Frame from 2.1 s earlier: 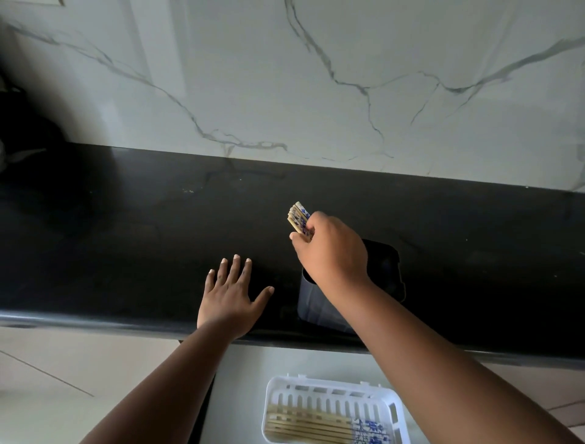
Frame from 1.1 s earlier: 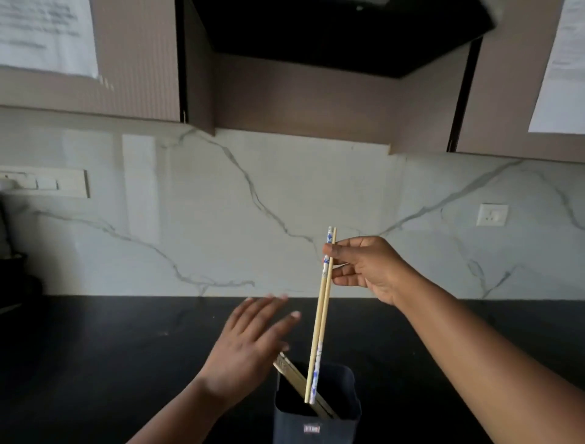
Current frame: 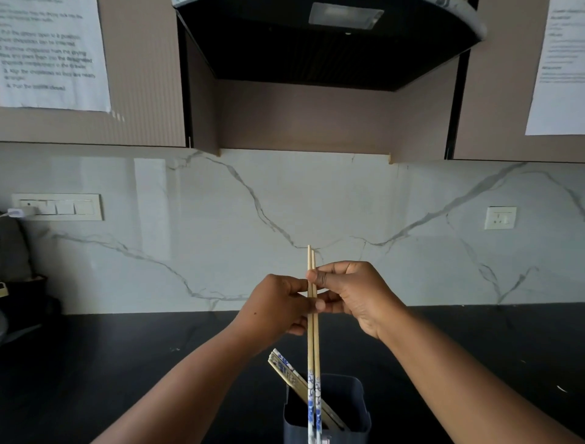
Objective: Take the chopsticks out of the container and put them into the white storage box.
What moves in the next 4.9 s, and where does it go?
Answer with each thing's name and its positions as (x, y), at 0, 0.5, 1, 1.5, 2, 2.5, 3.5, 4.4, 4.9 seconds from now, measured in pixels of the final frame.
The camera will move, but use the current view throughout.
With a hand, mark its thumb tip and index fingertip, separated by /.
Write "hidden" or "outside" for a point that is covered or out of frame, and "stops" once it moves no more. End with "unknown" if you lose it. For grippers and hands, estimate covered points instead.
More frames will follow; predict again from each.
pair of wooden chopsticks with blue-patterned ends: (314, 346) (317, 356) (303, 385) outside outside outside hidden hidden hidden
left hand: (323, 303)/(324, 295) (328, 321)/(326, 320) (303, 349)/(300, 351) (255, 440)/(236, 428) outside/(235, 418) outside/(236, 417) outside/(234, 412) outside/(231, 415) (335, 306)/(333, 301)
right hand: (305, 273)/(306, 276) (308, 286)/(310, 289) (305, 408)/(305, 405) outside outside outside (270, 370)/(284, 365) (326, 283)/(328, 284) (323, 257)/(324, 259)

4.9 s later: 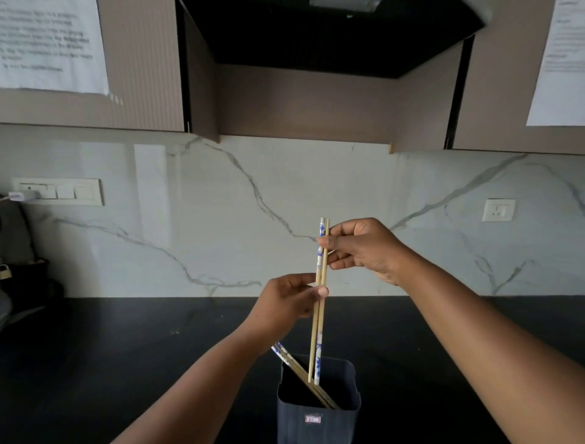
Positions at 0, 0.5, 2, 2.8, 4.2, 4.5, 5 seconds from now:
pair of wooden chopsticks with blue-patterned ends: (319, 301) (336, 305) (345, 321) (317, 318) outside outside outside
left hand: (328, 289)/(327, 285) (337, 301)/(335, 260) (350, 273)/(349, 276) (311, 284)/(314, 285) (259, 428)/(243, 393) stops
right hand: (318, 242)/(319, 244) (334, 246)/(332, 248) (348, 248)/(345, 249) (317, 301)/(318, 298) outside outside outside

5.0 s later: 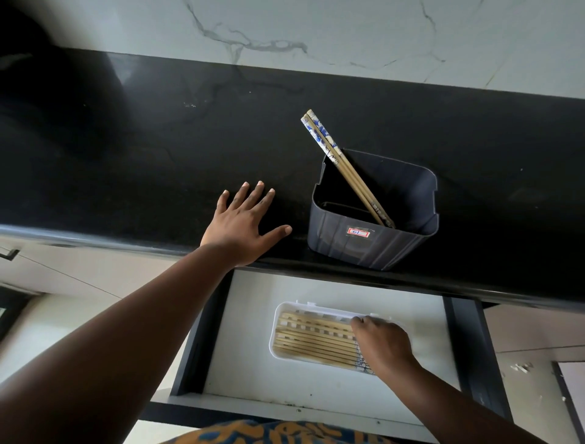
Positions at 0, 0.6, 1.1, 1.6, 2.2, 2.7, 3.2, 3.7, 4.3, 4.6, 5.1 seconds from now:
pair of wooden chopsticks with blue-patterned ends: hidden hidden (352, 173) (337, 151) (321, 129) (465, 54) outside hidden hidden outside outside
left hand: (288, 224)/(272, 185) (288, 225)/(272, 185) (287, 226)/(272, 184) (287, 224)/(271, 183) (287, 225)/(271, 183) (296, 142)/(280, 119) outside outside unknown
right hand: (373, 355)/(365, 337) (355, 338)/(348, 336) (354, 159)/(343, 152) (301, 130)/(317, 125) (319, 129)/(335, 143) outside unknown

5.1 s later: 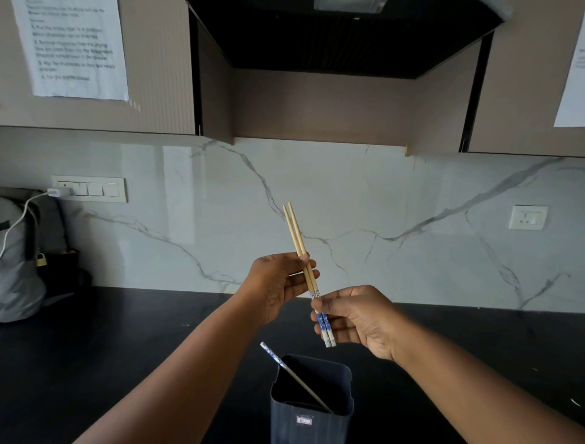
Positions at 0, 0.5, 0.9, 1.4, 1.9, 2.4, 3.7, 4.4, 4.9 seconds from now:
pair of wooden chopsticks with blue-patterned ends: (308, 275) (309, 289) (296, 433) outside outside outside hidden hidden hidden
single wooden chopstick with blue-patterned end: (297, 378) (297, 378) (297, 378) (297, 378) (297, 378) (297, 378) (305, 297) (294, 259) (285, 331)
left hand: (307, 260)/(310, 261) (307, 273)/(310, 276) (257, 330)/(262, 349) (257, 430)/(238, 403) (258, 432)/(241, 398) (258, 432)/(241, 398) (259, 419)/(250, 380) (290, 265)/(301, 261) (280, 291)/(282, 296)
right hand: (310, 305)/(312, 308) (310, 323)/(309, 320) outside outside outside outside (300, 294)/(304, 295) (301, 255)/(301, 251) (278, 348)/(278, 340)

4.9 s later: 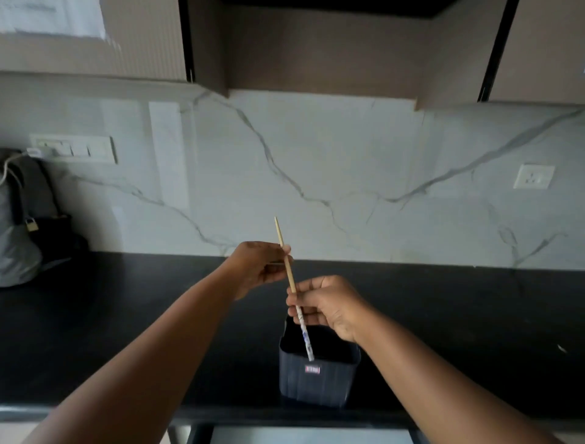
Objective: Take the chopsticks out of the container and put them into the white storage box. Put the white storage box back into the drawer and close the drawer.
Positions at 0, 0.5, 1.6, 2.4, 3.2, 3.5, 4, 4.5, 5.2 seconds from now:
single wooden chopstick with blue-patterned end: (293, 288) outside outside hidden hidden hidden hidden hidden hidden
dark grey plastic container: (318, 362) (318, 362) (318, 362) (318, 362) (318, 362) (318, 362) (318, 362) (321, 347) (320, 293)
kitchen drawer with black handle: (306, 436) (306, 436) (306, 436) outside outside outside outside outside hidden
left hand: (287, 250)/(290, 255) (271, 348)/(264, 341) (271, 378)/(251, 349) outside outside outside outside/(260, 408) (309, 364)/(279, 322) (313, 300)/(287, 278)
right hand: (287, 305)/(288, 297) outside outside outside outside outside outside/(360, 434) (326, 378)/(358, 342) (336, 296)/(348, 275)

